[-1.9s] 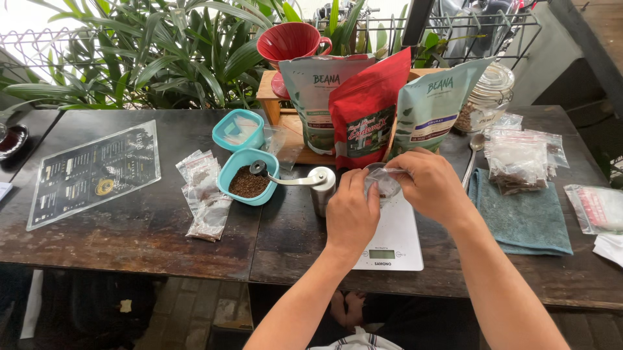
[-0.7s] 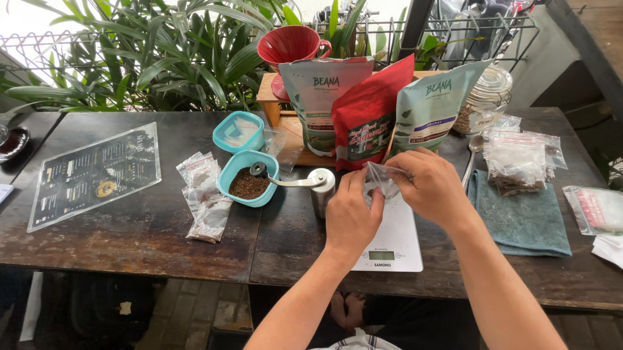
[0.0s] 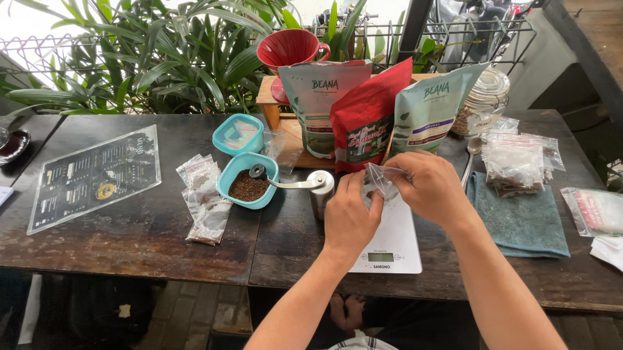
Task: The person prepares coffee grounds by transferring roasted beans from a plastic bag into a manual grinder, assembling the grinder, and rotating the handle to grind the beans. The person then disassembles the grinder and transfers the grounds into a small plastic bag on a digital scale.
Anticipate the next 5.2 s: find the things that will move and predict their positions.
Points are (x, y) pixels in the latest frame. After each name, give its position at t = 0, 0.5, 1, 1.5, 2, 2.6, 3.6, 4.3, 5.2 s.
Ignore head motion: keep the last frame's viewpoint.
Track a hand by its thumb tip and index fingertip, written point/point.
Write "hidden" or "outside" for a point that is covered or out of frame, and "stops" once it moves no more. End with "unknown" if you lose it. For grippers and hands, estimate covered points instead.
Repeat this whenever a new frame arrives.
small clear zip bag: (383, 180) (382, 181) (381, 181) (381, 180) (382, 180) (382, 180) (385, 180) (385, 180) (441, 224)
left hand: (376, 192)/(364, 174) (376, 195)/(364, 175) (376, 194)/(364, 175) (377, 193)/(364, 175) (376, 194)/(363, 175) (377, 195)/(364, 176) (390, 198)/(361, 172) (391, 199)/(364, 165) (446, 310)/(451, 259)
right hand: (386, 170)/(387, 173) (386, 172)/(385, 174) (388, 173)/(384, 176) (384, 174)/(384, 173) (385, 171)/(384, 173) (386, 174)/(385, 173) (390, 174)/(390, 174) (388, 177)/(384, 175) (455, 232)/(457, 234)

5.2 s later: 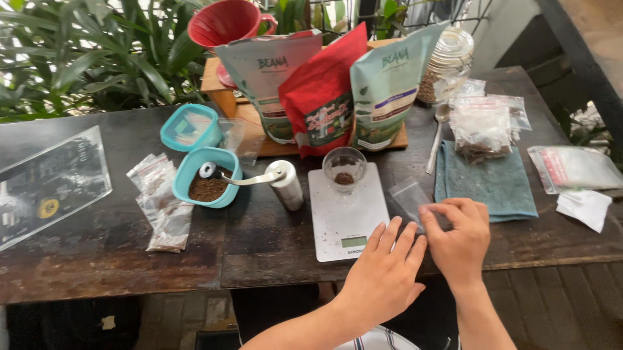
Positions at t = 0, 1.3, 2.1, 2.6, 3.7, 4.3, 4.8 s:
steel coffee grinder body: (287, 189) (287, 189) (287, 189) (280, 188) (293, 226) (293, 221) (290, 210)
metal crank handle with black knob: (242, 181) (242, 181) (242, 181) (242, 183) (249, 213) (251, 212) (427, 195)
round silver grinder lid: (280, 173) (280, 173) (280, 173) (278, 172) hidden hidden (289, 204)
left hand: (422, 287)/(423, 237) (420, 287)/(416, 222) (386, 277)/(378, 250) (297, 198)/(271, 173) (314, 218)/(299, 208) (312, 215)/(299, 206) (309, 221)/(289, 198)
right hand: (426, 207)/(429, 209) (446, 216)/(435, 210) (492, 296)/(401, 210) (275, 192)/(264, 163) (277, 216)/(288, 209) (280, 206)/(282, 210) (457, 222)/(451, 196)

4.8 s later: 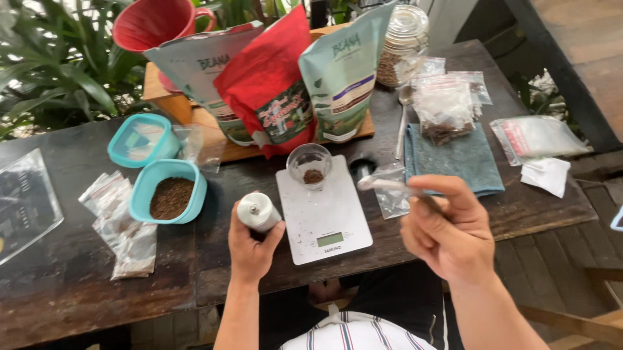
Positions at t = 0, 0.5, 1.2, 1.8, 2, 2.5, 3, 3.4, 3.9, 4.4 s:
metal crank handle with black knob: (391, 185) (415, 199) (423, 164) (440, 171) stops
round silver grinder lid: (255, 209) (250, 210) (247, 211) (257, 209) (259, 206) (255, 206) (256, 206) (255, 207) (248, 208) (238, 196)
right hand: (423, 209)/(414, 183) (422, 202)/(410, 185) (427, 164)/(429, 157) (368, 204)/(375, 197) (317, 217)/(317, 197) (244, 222)/(254, 190) (246, 222)/(255, 190) (246, 222)/(252, 191) (244, 220)/(252, 193) (251, 217)/(243, 211)

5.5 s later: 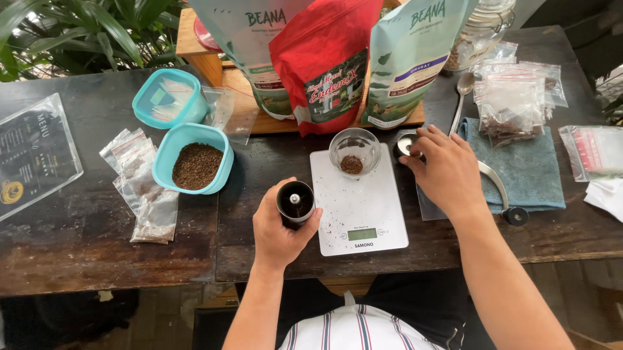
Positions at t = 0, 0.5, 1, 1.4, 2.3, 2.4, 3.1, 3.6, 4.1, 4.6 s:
clear glass cup: (354, 154) (356, 155) (351, 178) (328, 188) (308, 199) (307, 197) (370, 161) (360, 157) stops
right hand: (402, 159)/(415, 154) (340, 183)/(368, 121) (343, 202)/(354, 142) (323, 205)/(313, 166) (320, 222)/(281, 177) (320, 223)/(284, 172) (357, 185)/(378, 132) (343, 187)/(369, 129) (345, 190)/(386, 116) (432, 135)/(432, 117)

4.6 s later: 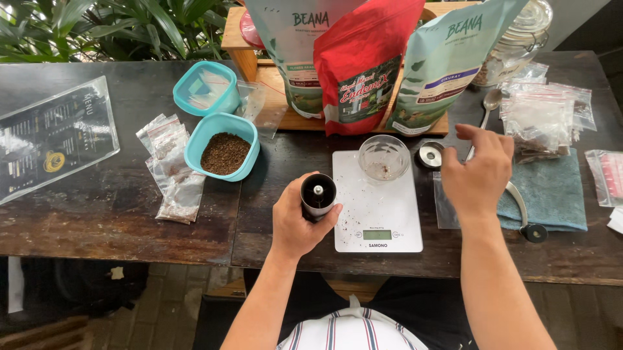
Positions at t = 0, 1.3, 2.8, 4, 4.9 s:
round silver grinder lid: (430, 156) (325, 182) (314, 192) stops
right hand: (456, 148)/(458, 130) (320, 201)/(341, 186) (310, 211)/(330, 201) (310, 211)/(320, 178) (309, 213)/(322, 181)

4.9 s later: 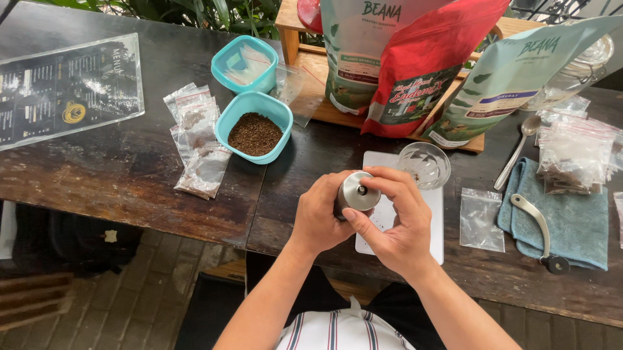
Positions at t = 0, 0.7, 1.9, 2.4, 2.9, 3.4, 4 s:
steel coffee grinder body: (350, 199) (350, 198) (349, 199) (350, 199) (350, 201) (340, 196) (338, 195)
round silver grinder lid: (361, 191) (361, 190) (360, 189) (360, 190) (353, 191) (334, 190) (330, 187)
left hand: (373, 207)/(358, 176) (372, 208)/(356, 176) (371, 207)/(355, 177) (373, 209)/(356, 176) (369, 210)/(352, 178) (361, 210)/(342, 178) (361, 208)/(340, 177)
right hand: (347, 209)/(366, 179) (347, 207)/(366, 172) (348, 205)/(364, 169) (347, 207)/(364, 170) (485, 229)/(526, 215) (548, 243)/(574, 239) (539, 239)/(543, 249)

